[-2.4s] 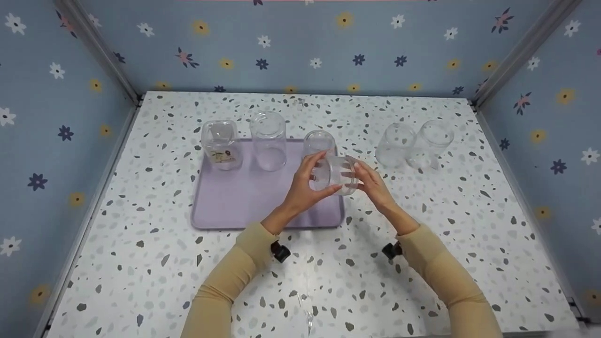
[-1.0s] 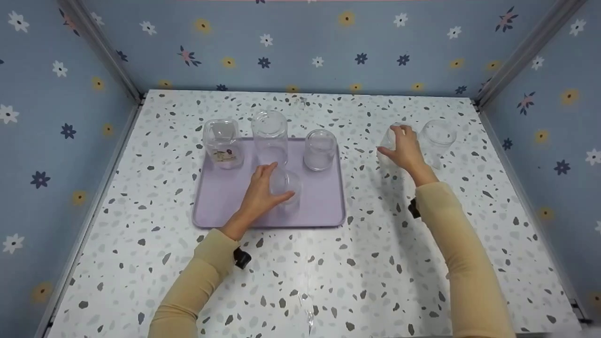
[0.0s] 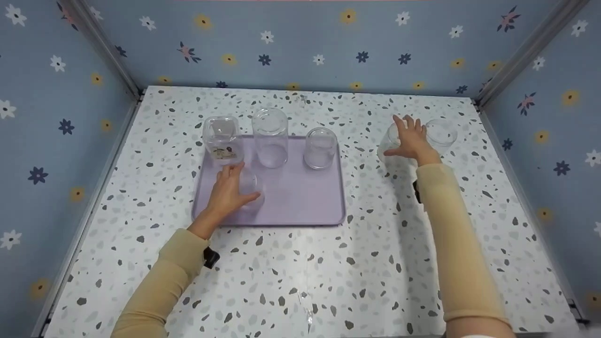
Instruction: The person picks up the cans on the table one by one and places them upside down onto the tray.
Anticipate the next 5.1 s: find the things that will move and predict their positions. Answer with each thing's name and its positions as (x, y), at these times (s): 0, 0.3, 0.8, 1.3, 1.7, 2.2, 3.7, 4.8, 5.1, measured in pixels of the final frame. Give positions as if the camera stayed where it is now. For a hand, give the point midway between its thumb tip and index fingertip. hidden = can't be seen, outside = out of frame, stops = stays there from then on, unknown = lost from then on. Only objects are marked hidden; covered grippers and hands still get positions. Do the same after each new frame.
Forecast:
short clear plastic jar: (246, 189) (236, 189) (224, 191) (220, 192) (219, 192) (218, 192) hidden (216, 192) (216, 192)
medium clear plastic jar: (396, 144) (396, 144) (396, 144) (395, 143) (395, 144) (392, 143) (382, 146) (354, 165) (347, 170)
left hand: (246, 174) (237, 174) (223, 175) (220, 178) (220, 178) (220, 178) (230, 164) (263, 156) (277, 157)
right hand: (383, 131) (385, 134) (386, 134) (385, 134) (385, 134) (385, 133) (382, 137) (360, 158) (354, 162)

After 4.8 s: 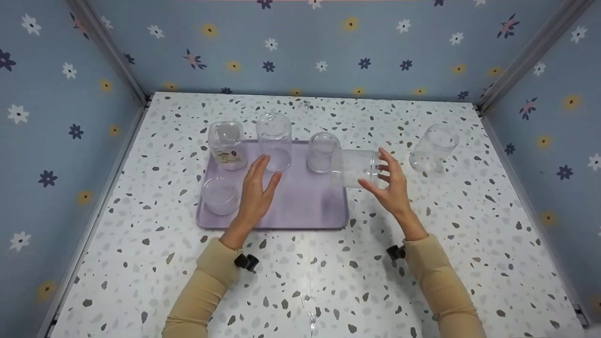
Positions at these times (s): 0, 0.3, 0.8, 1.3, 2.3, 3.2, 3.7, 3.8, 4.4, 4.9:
medium clear plastic jar: (357, 168) (350, 174) (340, 182) (337, 187) (330, 189) (299, 193) (285, 190) (282, 190) (274, 188) (272, 188)
left hand: (268, 160) (281, 161) (298, 165) (308, 175) (309, 178) (291, 178) (283, 176) (282, 175) stops
right hand: (363, 161) (357, 166) (348, 173) (344, 177) (342, 178) (365, 162) (385, 141) (390, 136) (411, 122) (419, 120)

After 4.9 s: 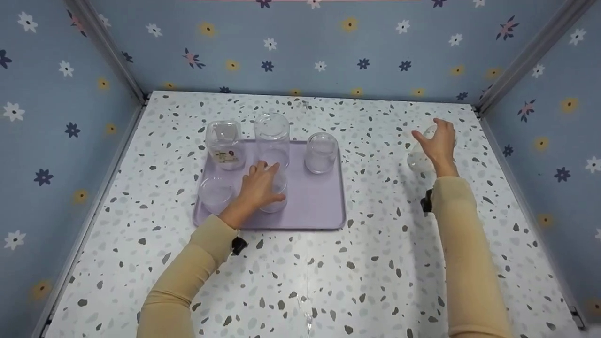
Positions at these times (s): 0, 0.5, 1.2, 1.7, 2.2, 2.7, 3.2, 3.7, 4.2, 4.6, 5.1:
tall clear plastic jar: (431, 148) (431, 148) (430, 150) (430, 150) (421, 143) (409, 137) (399, 138) (379, 145) (360, 160) (345, 169) (335, 178)
left hand: (275, 176) (275, 176) (276, 177) (276, 173) (281, 171) (284, 168) (290, 162) (294, 156) (299, 158) (306, 161) (310, 166)
right hand: (417, 121) (422, 123) (424, 127) (426, 128) (419, 122) (410, 117) (407, 120) (392, 130) (372, 144) (361, 152) (351, 161)

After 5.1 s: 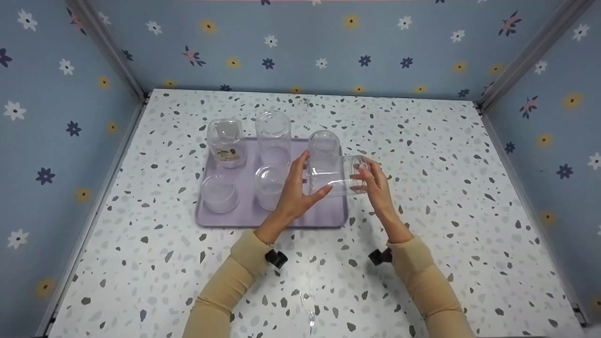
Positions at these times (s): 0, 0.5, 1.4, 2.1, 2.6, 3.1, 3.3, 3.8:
tall clear plastic jar: (337, 176) (336, 177) (325, 181) (320, 184) stops
left hand: (312, 164) (313, 166) (318, 169) (324, 174) (328, 175) (329, 174) (331, 174) (322, 158)
right hand: (353, 158) (353, 161) (353, 167) (353, 174) (360, 174) (367, 170) (370, 166) (376, 153)

